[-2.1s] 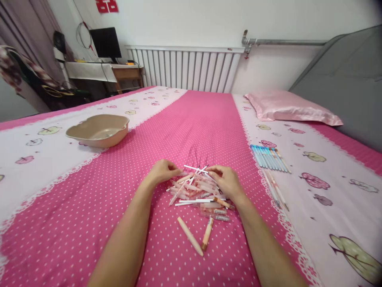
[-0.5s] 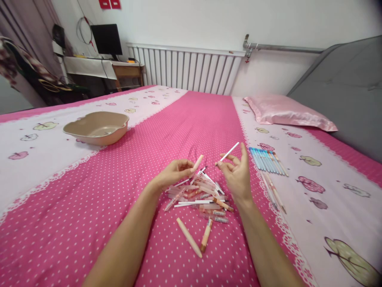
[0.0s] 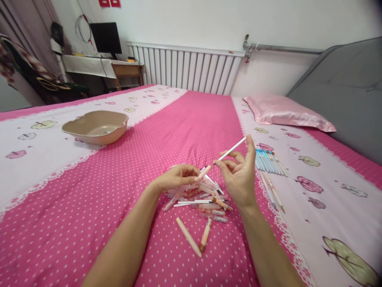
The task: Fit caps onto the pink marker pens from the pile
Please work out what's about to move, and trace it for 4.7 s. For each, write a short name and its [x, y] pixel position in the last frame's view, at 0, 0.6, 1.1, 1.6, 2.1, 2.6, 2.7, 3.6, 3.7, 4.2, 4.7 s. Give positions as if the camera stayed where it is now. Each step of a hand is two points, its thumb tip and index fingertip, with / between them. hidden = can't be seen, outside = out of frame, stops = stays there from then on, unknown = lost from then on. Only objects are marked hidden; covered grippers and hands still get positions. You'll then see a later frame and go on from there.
white pen refill: [232, 149] [219, 154] [200, 148] [181, 140] [181, 139] [183, 140] [185, 140] [200, 150] [200, 150] [207, 161] [210, 165]
pale pink lower pen barrel: [203, 173] [203, 173] [196, 161] [184, 153] [183, 151] [185, 152] [186, 152] [196, 163] [196, 162] [200, 171] [201, 175]
translucent pink pen tube: hidden hidden hidden hidden hidden [209, 164] [211, 163] [219, 163] [218, 160] [229, 152] [229, 152]
left hand: [201, 181]/[203, 181] [202, 181]/[203, 182] [198, 169]/[198, 173] [190, 158]/[186, 157] [189, 158]/[185, 156] [190, 159]/[185, 157] [191, 160]/[187, 158] [199, 171]/[197, 170] [200, 171]/[198, 170] [202, 179]/[202, 178] [202, 184]/[204, 180]
right hand: [221, 161]/[251, 135] [214, 163]/[232, 138] [215, 164]/[214, 151] [205, 187]/[203, 182] [202, 189]/[205, 185] [209, 170]/[208, 168] [211, 167]/[209, 164] [221, 160]/[214, 157] [222, 160]/[216, 152] [227, 154]/[227, 147] [229, 153]/[227, 147]

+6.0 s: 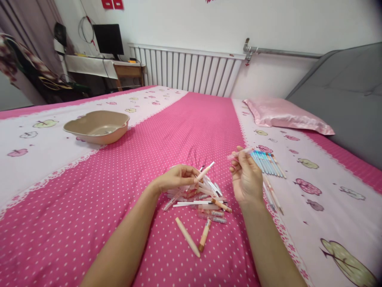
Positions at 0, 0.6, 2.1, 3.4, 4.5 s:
white pen refill: [210, 166] [199, 150] stops
pale pink lower pen barrel: [201, 175] [194, 161] stops
translucent pink pen tube: [240, 152] [211, 179] [211, 166] [209, 168] [209, 168]
left hand: [200, 183]/[204, 181] [197, 169]/[197, 168] [194, 166]/[194, 166] stops
right hand: [241, 152]/[239, 149] [214, 179]/[210, 174] [219, 168]/[217, 171] [205, 186]/[196, 184] [225, 209]/[221, 201]

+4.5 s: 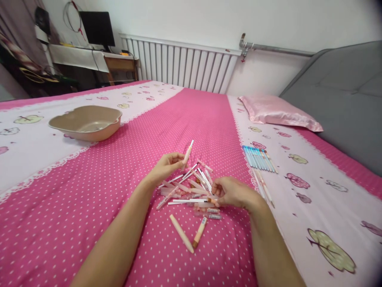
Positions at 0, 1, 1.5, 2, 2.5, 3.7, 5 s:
white pen refill: [192, 144] [201, 155] [206, 163] [206, 163] hidden hidden hidden
pale pink lower pen barrel: [187, 156] [193, 165] [196, 171] [196, 172] [196, 171] [198, 171] [198, 177]
peach upper pen barrel with brown end: [213, 200] [216, 157] [219, 154] [216, 154] [211, 158] stops
left hand: [189, 163]/[189, 163] [194, 173]/[195, 173] [195, 179]/[197, 178] [195, 179]/[197, 179] [194, 179]/[198, 178] [198, 178]/[199, 181] [200, 179]/[205, 184]
right hand: [219, 205]/[215, 197] [214, 157]/[218, 145] [217, 154]/[225, 139] [215, 155]/[222, 140] [209, 159]/[215, 142] [207, 160]/[209, 148] [207, 162]/[206, 151]

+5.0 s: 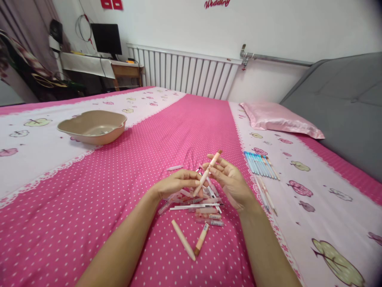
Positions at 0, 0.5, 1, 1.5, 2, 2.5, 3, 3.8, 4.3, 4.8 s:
pale pink lower pen barrel: [201, 183] [203, 180] [202, 182] [202, 180] [202, 183] [202, 184] [204, 180] [205, 175] [197, 164] [190, 160]
peach upper pen barrel with brown end: [214, 160] [215, 161] [213, 161] [212, 161] [211, 162] [211, 162] [213, 161] [215, 161] [203, 149] [195, 147]
left hand: [203, 184]/[207, 189] [205, 189]/[204, 187] [203, 186]/[208, 188] [203, 186]/[207, 188] [203, 189]/[207, 191] [203, 187]/[209, 190] [207, 191]/[204, 189] [210, 178]/[213, 187] [203, 167]/[205, 169] [196, 163]/[196, 164]
right hand: [210, 168]/[209, 157] [205, 171]/[209, 158] [210, 167]/[209, 153] [211, 164]/[207, 154] [207, 170]/[208, 157] [207, 169]/[204, 156] [207, 169]/[205, 157] [208, 168]/[207, 156] [206, 168]/[205, 155] [201, 186]/[197, 187]

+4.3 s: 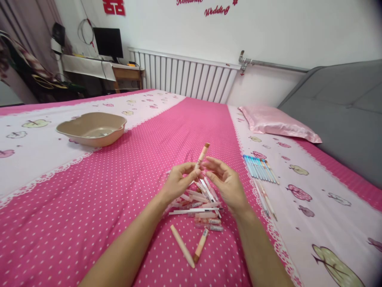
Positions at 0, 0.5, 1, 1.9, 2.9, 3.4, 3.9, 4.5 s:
pale pink lower pen barrel: [197, 167] [190, 164] [193, 167] [196, 173] [197, 172] [189, 168] [192, 162] [236, 162]
peach upper pen barrel with brown end: [203, 153] [195, 151] [202, 156] [211, 166] [210, 164] [185, 145] [187, 142] [238, 143]
small brown pen cap: hidden hidden [205, 171] [224, 160] [220, 157] [183, 133] [184, 130] [239, 132]
left hand: [203, 171]/[205, 173] [196, 167]/[196, 167] [198, 170]/[198, 171] [200, 174]/[199, 176] [201, 175]/[196, 182] [192, 161]/[194, 160] [196, 162]/[197, 156] [155, 191]/[145, 180]
right hand: [206, 172]/[205, 159] [201, 190]/[196, 191] [207, 175]/[202, 173] [228, 164]/[226, 158] [223, 167]/[222, 153] [192, 183]/[190, 174] [194, 177]/[193, 176] [236, 170]/[235, 168]

